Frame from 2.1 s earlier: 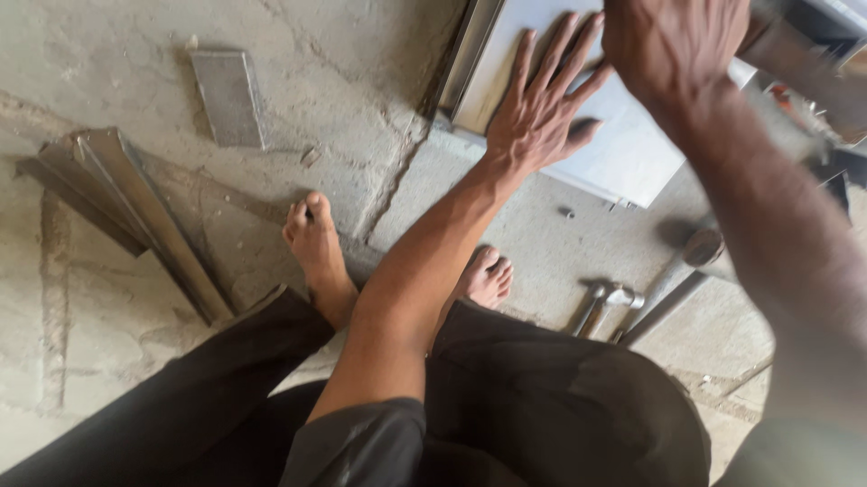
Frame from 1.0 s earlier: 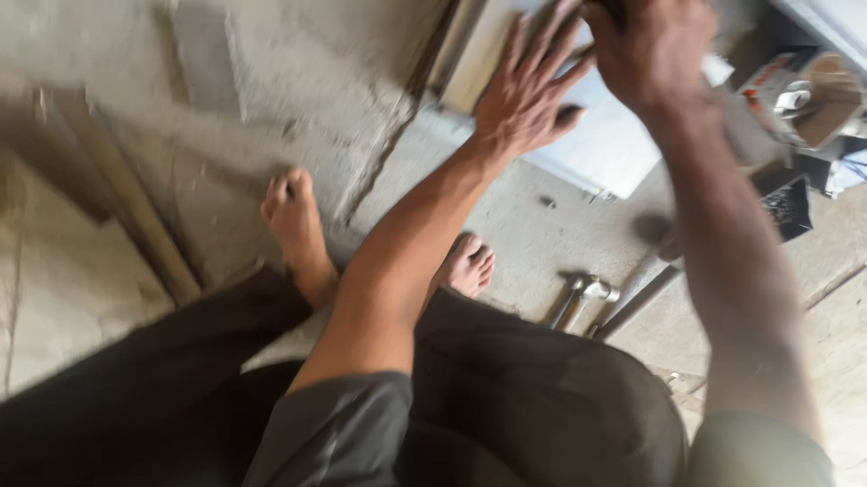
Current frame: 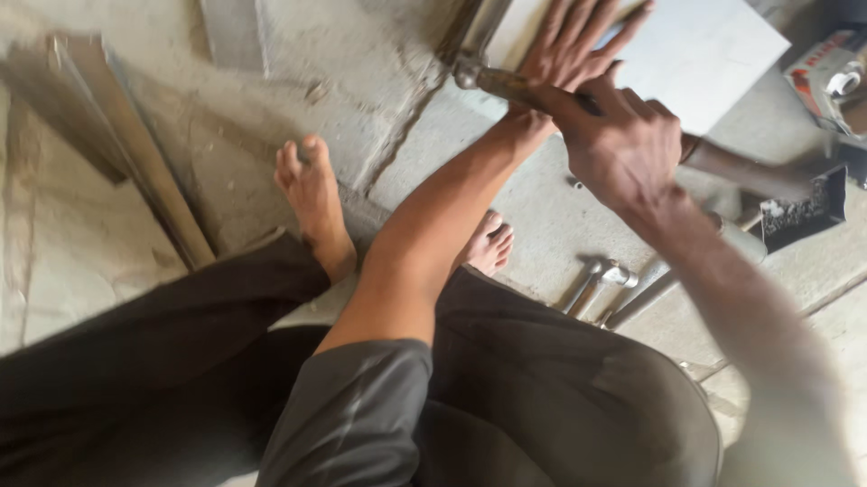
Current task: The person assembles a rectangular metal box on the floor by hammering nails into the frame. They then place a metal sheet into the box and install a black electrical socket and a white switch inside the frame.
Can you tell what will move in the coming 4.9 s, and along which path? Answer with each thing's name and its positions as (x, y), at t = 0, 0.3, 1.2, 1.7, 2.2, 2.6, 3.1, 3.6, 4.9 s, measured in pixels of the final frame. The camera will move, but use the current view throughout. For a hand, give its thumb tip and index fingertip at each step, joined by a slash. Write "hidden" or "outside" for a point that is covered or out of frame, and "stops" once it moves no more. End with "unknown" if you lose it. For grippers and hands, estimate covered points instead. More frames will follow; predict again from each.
ball-peen hammer with wooden handle: (623, 124) (734, 326) (545, 289) stops
rectangular sheet-metal tray: (657, 54) (657, 54) (690, 91) outside (622, 44) outside outside outside (637, 92)
sheet-metal lid with two holes: hidden hidden (736, 78) (736, 78) (736, 78) (736, 78) (695, 194) (673, 216) (644, 279)
left hand: (632, 54)/(649, 5) (615, 61)/(633, 9) (544, 3)/outside outside outside outside outside outside (580, 162)/(585, 147)
right hand: (579, 101)/(535, 90) (659, 258)/(687, 250) (686, 145)/(698, 137) (762, 285)/(832, 281) (570, 186)/(586, 174) (557, 150)/(583, 127) (588, 222)/(597, 222) (587, 251)/(593, 247) (580, 239)/(586, 231)

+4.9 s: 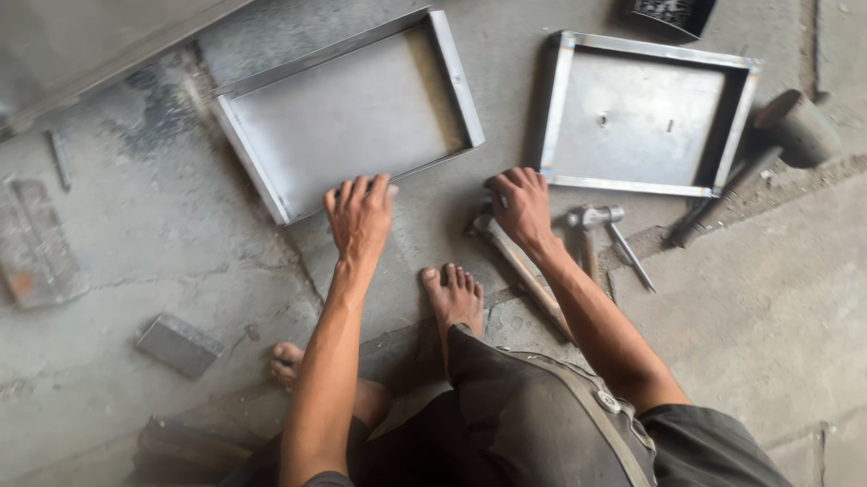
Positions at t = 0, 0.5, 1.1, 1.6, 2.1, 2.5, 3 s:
black lock body: hidden hidden outside (397, 114) (388, 111) (391, 112) (404, 113)
bunch of keys: hidden hidden hidden (389, 89) (372, 85) (374, 85) (407, 77)
left hand: (393, 184)/(384, 172) (408, 186)/(400, 181) (413, 186)/(409, 171) (390, 153)/(346, 83) (395, 140)/(368, 94) stops
right hand: (495, 194)/(490, 186) outside outside (427, 128)/(398, 87) (390, 118)/(391, 97) (397, 116)/(397, 106) (460, 70)/(461, 61)

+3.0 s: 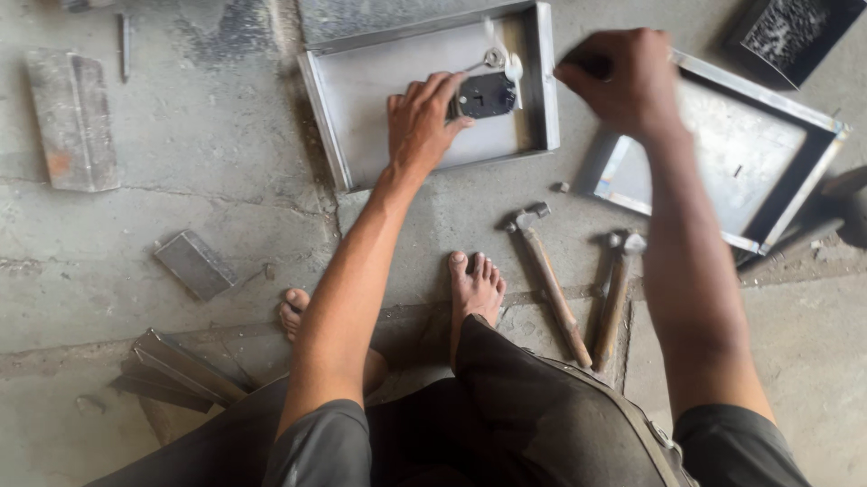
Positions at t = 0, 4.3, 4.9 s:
black lock body: (485, 96) (509, 68) (513, 60)
bunch of keys: (499, 60) (596, 95) (596, 95)
left hand: (473, 126)/(460, 71) (482, 130)/(470, 80) (445, 145)/(465, 100)
right hand: (565, 65)/(568, 56) outside (516, 95)/(491, 120)

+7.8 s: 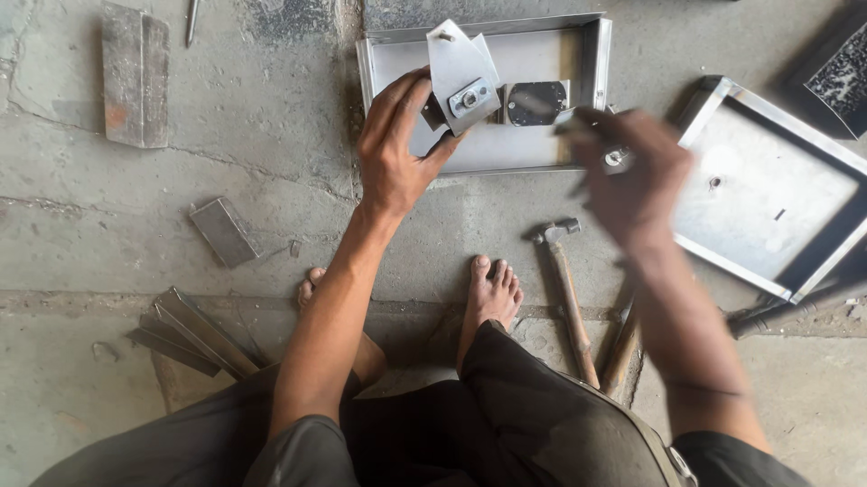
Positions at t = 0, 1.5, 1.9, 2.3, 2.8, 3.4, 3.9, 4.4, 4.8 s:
black lock body: (535, 104) (535, 104) (535, 104) (535, 104) (535, 104) (535, 104) (535, 104) (535, 104) (552, 115)
silver latch bracket: (462, 81) (420, 110) (434, 110) (434, 110) (434, 110) (428, 98) (424, 100) (443, 109) (443, 109)
left hand: (460, 131)/(424, 81) (419, 152)/(393, 105) (426, 152)/(405, 99) (428, 154)/(411, 103) (436, 143)/(406, 75) (424, 134)/(409, 94) (421, 135)/(410, 98) (419, 144)/(400, 82) (499, 145)/(501, 97)

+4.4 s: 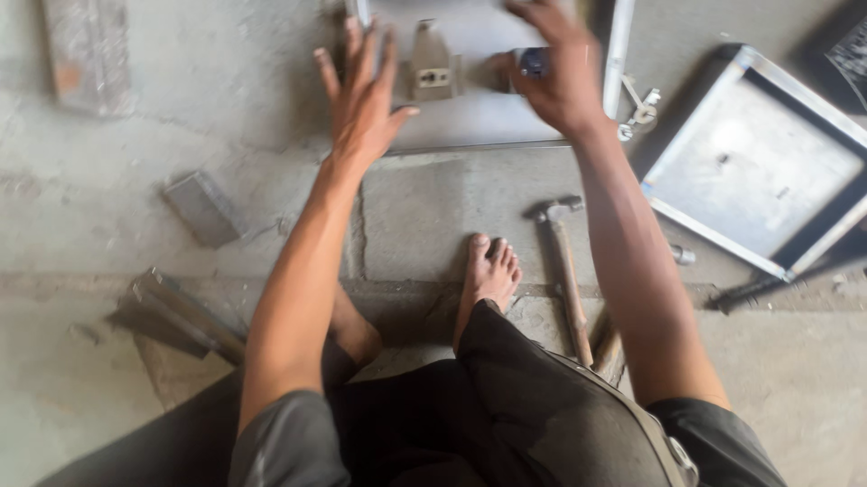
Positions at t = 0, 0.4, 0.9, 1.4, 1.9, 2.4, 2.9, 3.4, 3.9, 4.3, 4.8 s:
black lock body: (536, 64) (563, 82) (554, 88) (554, 89) (574, 95) (573, 95) (568, 97) (569, 99) (545, 91) (534, 87) (533, 84)
left hand: (417, 113)/(398, 43) (504, 115)/(507, 61) (504, 115)/(508, 71) (524, 131)/(524, 50) (565, 125)/(574, 54) (563, 125)/(579, 61) (561, 128)/(578, 63) (560, 129)/(577, 61) (492, 126)/(497, 60) (496, 114)/(495, 72) (498, 110)/(497, 71)
right hand: (514, 74)/(522, 16) (594, 111)/(605, 63) (586, 110)/(595, 67) (581, 124)/(611, 50) (573, 123)/(588, 60) (566, 126)/(589, 67) (576, 131)/(586, 68) (575, 130)/(584, 66) (581, 117)/(602, 64) (570, 113)/(578, 70) (570, 108)/(579, 66)

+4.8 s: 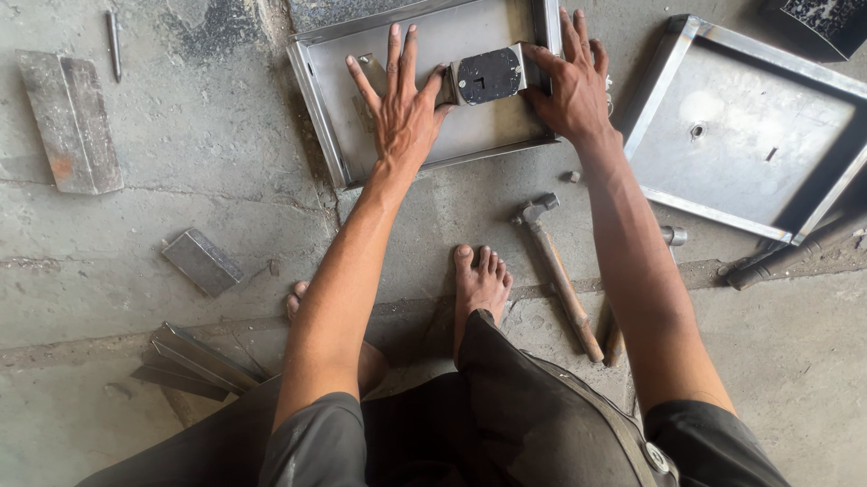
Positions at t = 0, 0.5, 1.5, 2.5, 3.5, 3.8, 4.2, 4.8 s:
sheet-metal lid with two holes: (745, 130) (745, 130) (745, 130) (745, 130) (622, 135) (470, 67) (433, 66) (445, 56)
black lock body: (488, 76) (495, 73) (530, 48) (530, 48) hidden hidden hidden hidden
left hand: (451, 111)/(440, 74) (451, 110)/(439, 70) (371, 119)/(351, 87) (388, 85)/(372, 50) (442, 176)/(462, 91) (322, 111)/(319, 85) (302, 94)/(295, 83) (318, 93)/(317, 85)
right hand: (526, 94)/(525, 51) (531, 95)/(536, 43) (424, 102)/(419, 72) (707, 216)/(731, 176) unknown

